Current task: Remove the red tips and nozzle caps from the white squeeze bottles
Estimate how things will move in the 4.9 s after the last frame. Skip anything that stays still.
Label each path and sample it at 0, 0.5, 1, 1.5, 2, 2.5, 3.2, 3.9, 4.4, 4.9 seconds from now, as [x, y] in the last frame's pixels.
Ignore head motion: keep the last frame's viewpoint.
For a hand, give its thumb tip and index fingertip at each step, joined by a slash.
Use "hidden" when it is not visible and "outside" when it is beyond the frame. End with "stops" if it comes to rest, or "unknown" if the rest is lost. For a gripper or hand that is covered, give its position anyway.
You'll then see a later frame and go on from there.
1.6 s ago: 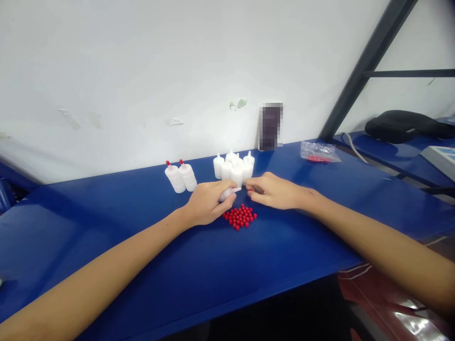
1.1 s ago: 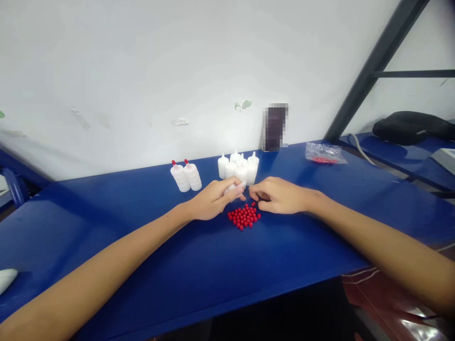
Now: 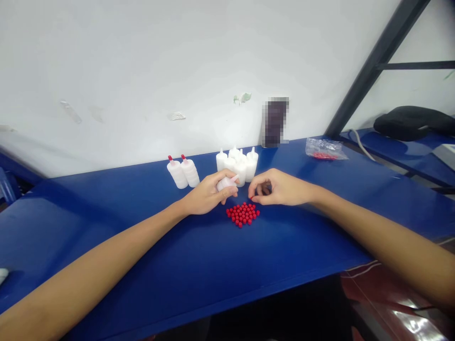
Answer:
white squeeze bottle: [225, 184] [226, 187] [229, 189] [226, 193] [229, 189] [231, 193] [228, 188] [230, 188] [228, 186] [221, 190]
small red tip: [251, 199] [248, 202] [243, 194] [238, 187] [242, 184] [246, 186] hidden hidden hidden [231, 183]
left hand: [239, 188]/[238, 185] [241, 191]/[238, 185] [240, 195]/[242, 186] [239, 195]/[240, 189] [237, 193]/[239, 189] [242, 198]/[244, 191] [235, 191]/[237, 188] [242, 194]/[242, 184] [240, 193]/[241, 170] [236, 187]/[234, 178]
right hand: [254, 202]/[250, 202] [252, 203]/[247, 204] [246, 189]/[246, 193] [256, 173]/[263, 180] [250, 186]/[261, 193] [246, 191]/[250, 190] [252, 189]/[257, 195] [254, 196]/[250, 194] [252, 196]/[236, 190] [260, 171]/[249, 170]

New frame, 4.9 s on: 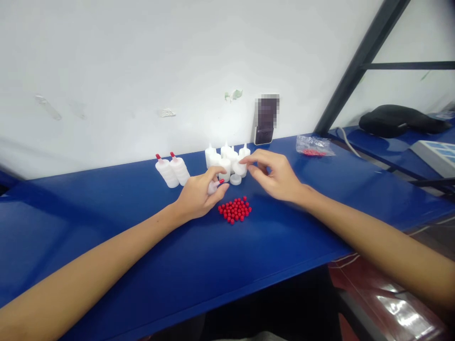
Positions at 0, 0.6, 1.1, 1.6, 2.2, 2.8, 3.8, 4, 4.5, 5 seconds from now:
white squeeze bottle: [212, 188] [214, 186] [219, 189] [219, 188] [218, 187] [221, 186] [221, 188] stops
small red tip: [222, 181] [225, 181] [230, 184] [230, 183] [230, 184] [233, 180] [234, 183] [234, 184] hidden hidden
left hand: [227, 185]/[225, 176] [219, 186]/[224, 187] [224, 190]/[232, 186] [224, 189]/[232, 186] [225, 188]/[226, 188] [228, 190]/[234, 184] [228, 191]/[232, 186] [228, 194]/[233, 189] [227, 197]/[227, 199] [227, 193]/[236, 186]
right hand: [250, 168]/[239, 167] [243, 173]/[234, 171] [242, 172]/[232, 167] [242, 178]/[233, 172] [240, 172]/[233, 167] [235, 180]/[235, 180] [232, 188]/[240, 186] [234, 190]/[240, 190] [232, 191]/[243, 197] [251, 191]/[260, 192]

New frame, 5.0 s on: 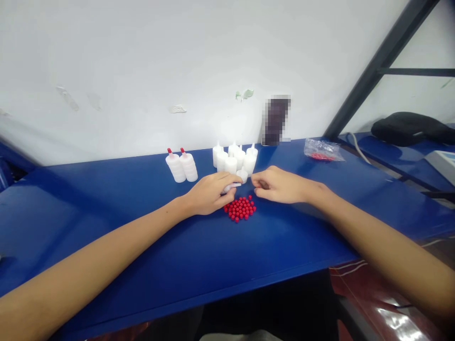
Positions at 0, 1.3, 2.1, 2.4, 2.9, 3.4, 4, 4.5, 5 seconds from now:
white squeeze bottle: [227, 189] [223, 176] [225, 179] [220, 182] [221, 186] [228, 188] stops
small red tip: hidden hidden hidden [229, 177] [231, 182] [240, 183] hidden hidden [255, 197]
left hand: [233, 191]/[242, 184] [227, 179]/[233, 169] [232, 182]/[232, 172] [229, 180]/[232, 175] [227, 187]/[228, 188] [237, 193]/[236, 188] [233, 186]/[235, 187] [233, 188]/[236, 185] [236, 191]/[235, 187]
right hand: [257, 191]/[266, 192] [243, 187]/[232, 182] [249, 182]/[231, 172] [256, 167]/[244, 159] [251, 172]/[238, 166] [236, 192]/[241, 190] [248, 177]/[267, 187] [258, 195]/[261, 196] [259, 199]/[256, 200]

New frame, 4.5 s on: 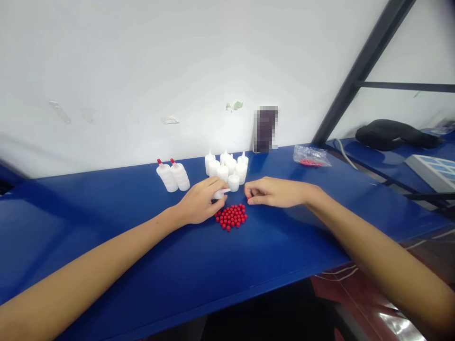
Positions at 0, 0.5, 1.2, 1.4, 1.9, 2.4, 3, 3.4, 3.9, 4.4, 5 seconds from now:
white squeeze bottle: [218, 194] [219, 195] [220, 194] [219, 195] [219, 193] [220, 194] [220, 191] [222, 194] [209, 190] [208, 189] [213, 188]
small red tip: hidden [246, 205] [250, 208] [251, 209] [249, 210] [248, 210] [234, 200] [226, 194] [215, 186] [215, 183] [220, 182]
left hand: [225, 197]/[227, 194] [228, 199]/[228, 195] [229, 199]/[228, 195] [229, 200]/[227, 196] [229, 198]/[226, 196] [229, 199]/[228, 195] [229, 196]/[228, 191] [230, 198]/[227, 193] [221, 189]/[221, 179] [214, 188]/[218, 190] [218, 189]/[222, 188]
right hand: [249, 203]/[253, 204] [250, 207]/[247, 208] [251, 215]/[251, 211] [253, 217]/[252, 212] [251, 218]/[250, 212] [250, 217]/[248, 210] [248, 193]/[250, 193] [229, 196]/[231, 198] [242, 167]/[247, 176] [239, 169]/[242, 177] [235, 167]/[240, 175]

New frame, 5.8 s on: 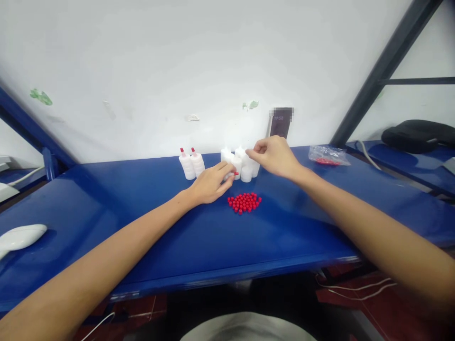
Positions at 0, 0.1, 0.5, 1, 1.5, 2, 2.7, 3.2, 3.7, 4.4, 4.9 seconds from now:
white squeeze bottle: [228, 176] [228, 177] [228, 175] [230, 181] [229, 174] [227, 170] [244, 159] hidden hidden hidden hidden
white squeeze bottle: [198, 164] [198, 164] [198, 164] [198, 164] [198, 164] [198, 164] [198, 164] [198, 164] [198, 164] [199, 175] [212, 197]
small red tip: [237, 174] [237, 175] [236, 172] [245, 178] [254, 185] [263, 191] hidden hidden hidden hidden hidden
small red tip: [193, 150] [193, 150] [193, 150] [193, 150] [193, 150] [193, 150] [193, 150] [193, 150] [193, 150] [194, 156] [216, 175]
left hand: [232, 178]/[235, 177] [233, 178]/[236, 178] [233, 178]/[235, 178] [235, 183]/[236, 182] [235, 182]/[240, 177] [235, 170]/[235, 168] [251, 157]/[248, 152] unknown
right hand: [248, 153]/[256, 162] [247, 154]/[255, 163] [241, 166]/[248, 173] [238, 179]/[246, 183] [243, 173]/[254, 187] [267, 194]/[270, 194] [267, 200]/[260, 199] [242, 179]/[234, 177] [194, 156]/[192, 135] [191, 160]/[195, 162] [213, 182]/[218, 183]

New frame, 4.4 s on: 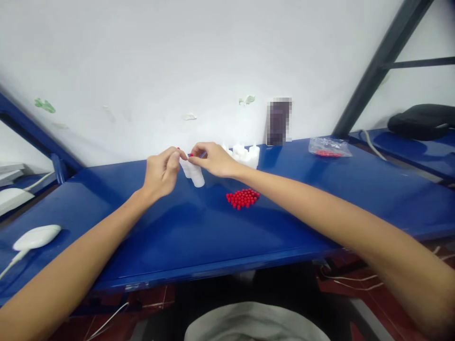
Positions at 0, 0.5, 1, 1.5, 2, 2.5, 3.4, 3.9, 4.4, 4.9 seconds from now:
white squeeze bottle: [196, 172] [208, 193] [214, 183] [209, 177] [221, 176] [217, 178] hidden hidden hidden [217, 180]
small red tip: [190, 154] [211, 172] hidden hidden hidden [251, 185] hidden hidden hidden [225, 178]
left hand: [178, 152]/[186, 162] [207, 173]/[214, 170] [216, 175]/[219, 182] [216, 173]/[220, 173] [224, 175]/[221, 178] [223, 174]/[222, 182] [230, 174]/[227, 182] [228, 175]/[222, 185] [232, 176]/[223, 187] [229, 181]/[221, 183]
right hand: [188, 159]/[191, 160] [207, 179]/[212, 179] [214, 175]/[226, 182] [220, 155]/[242, 165] [248, 176]/[255, 179] [256, 188]/[254, 188] [237, 181]/[236, 180] [239, 172]/[244, 178] [240, 182]/[235, 179] [238, 178]/[241, 179]

